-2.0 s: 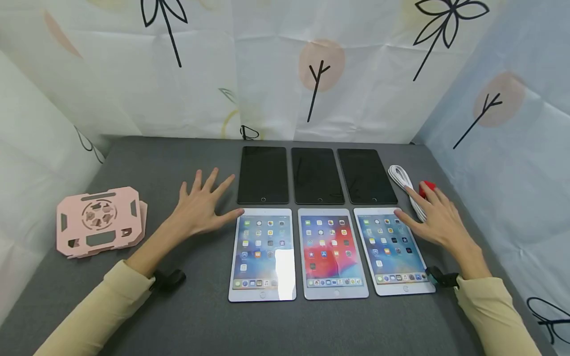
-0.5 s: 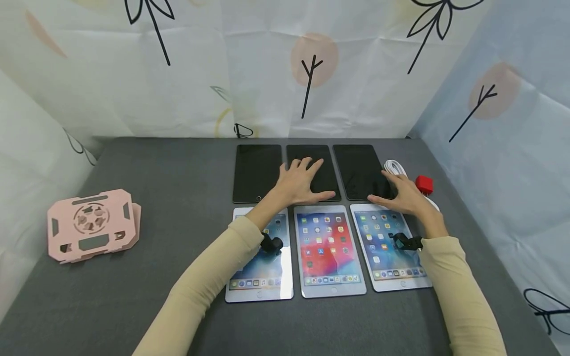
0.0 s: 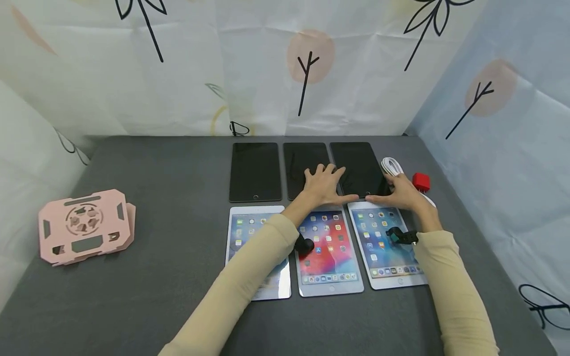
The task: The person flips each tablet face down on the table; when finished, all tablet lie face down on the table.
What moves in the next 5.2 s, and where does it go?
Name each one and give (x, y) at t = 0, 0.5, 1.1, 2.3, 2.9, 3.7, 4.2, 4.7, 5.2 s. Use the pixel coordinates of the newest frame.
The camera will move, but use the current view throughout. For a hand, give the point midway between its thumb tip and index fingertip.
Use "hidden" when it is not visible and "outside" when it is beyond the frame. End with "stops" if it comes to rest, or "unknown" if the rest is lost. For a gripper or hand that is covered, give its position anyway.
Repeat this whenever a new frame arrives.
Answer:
black-front gray tablet: (359, 170) (359, 169) (364, 162) (351, 154) (346, 155) (341, 156) (350, 159) (357, 164) (362, 166)
left hand: (350, 181) (349, 184) (350, 183) (357, 154) (351, 155) (340, 156) (341, 164) (346, 175) (351, 187)
right hand: (378, 186) (378, 186) (383, 175) (356, 169) (355, 182) (354, 182) (365, 181) (378, 180) (381, 181)

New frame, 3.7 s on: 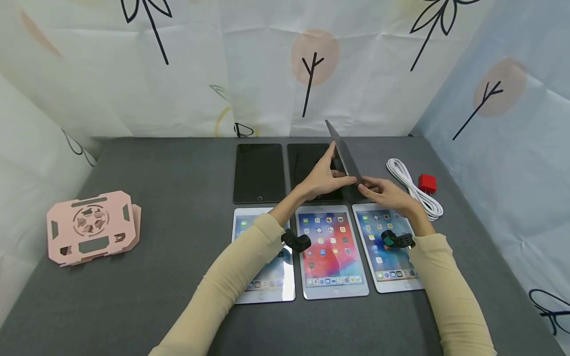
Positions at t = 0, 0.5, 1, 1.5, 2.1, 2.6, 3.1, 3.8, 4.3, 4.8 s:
black-front gray tablet: (346, 157) (355, 160) (362, 166) (367, 168) stops
left hand: (345, 157) (346, 165) (351, 176) (356, 188) (355, 192) (354, 192) (354, 191) (350, 180) (318, 172) (296, 179)
right hand: (359, 184) (370, 183) (384, 181) (387, 182) (382, 188) (384, 186) (384, 185) (373, 179) (353, 179) (335, 188)

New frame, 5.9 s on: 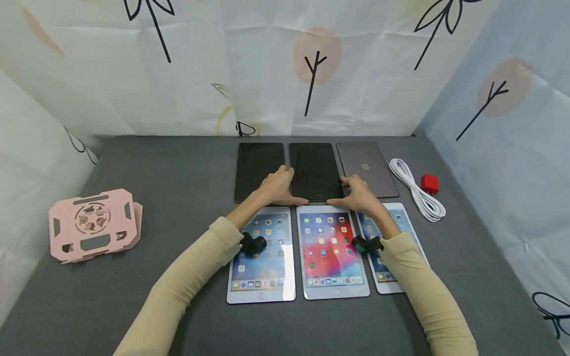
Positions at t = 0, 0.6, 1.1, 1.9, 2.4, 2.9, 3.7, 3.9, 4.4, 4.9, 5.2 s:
black-front gray tablet: (315, 171) (317, 168) (322, 162) (337, 156) (334, 155) (325, 154) (312, 157) (315, 159) (318, 163) stops
left hand: (299, 186) (299, 185) (305, 184) (330, 179) (333, 157) (333, 153) (308, 157) (300, 157) (300, 166) (300, 173) (299, 177)
right hand: (334, 189) (334, 184) (337, 175) (350, 165) (345, 166) (332, 174) (324, 183) (328, 178) (337, 179) (336, 183) (335, 184)

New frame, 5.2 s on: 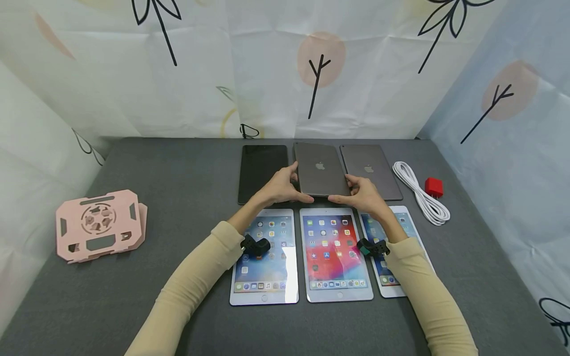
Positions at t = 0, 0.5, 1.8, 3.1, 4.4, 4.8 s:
left hand: (303, 179) (302, 184) (300, 186) (277, 179) (243, 187) (243, 187)
right hand: (339, 186) (338, 187) (336, 189) (315, 185) (280, 189) (282, 189)

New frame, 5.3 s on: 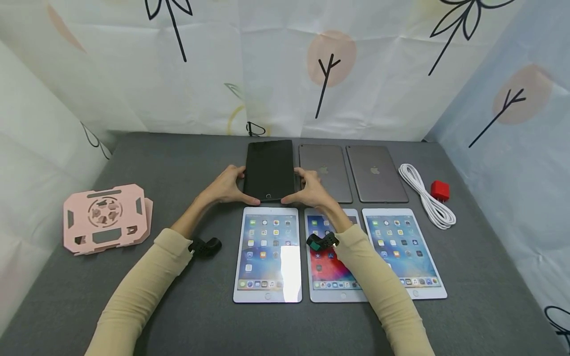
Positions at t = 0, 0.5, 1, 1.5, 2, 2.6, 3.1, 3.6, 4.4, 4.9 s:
black-front gray tablet: (270, 170) (269, 163) (280, 159) (294, 157) (295, 154) (286, 154) (278, 156) (274, 159) (273, 168) (273, 171)
left hand: (248, 183) (250, 183) (266, 183) (286, 183) (290, 177) (288, 156) (274, 159) (261, 159) (252, 176) (252, 182)
right hand: (286, 184) (284, 173) (293, 168) (303, 164) (298, 164) (286, 171) (284, 185) (285, 185) stops

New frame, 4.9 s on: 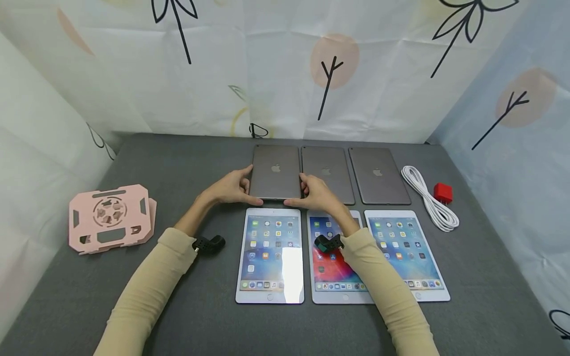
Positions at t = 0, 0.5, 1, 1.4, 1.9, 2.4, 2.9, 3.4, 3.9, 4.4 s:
left hand: (255, 183) (253, 183) (253, 184) (252, 184) (252, 184) (275, 184) (321, 200) (358, 213) (377, 230) (375, 235)
right hand: (292, 188) (289, 189) (289, 190) (288, 191) (288, 190) (318, 191) (379, 200) (404, 215) (411, 222) (412, 223)

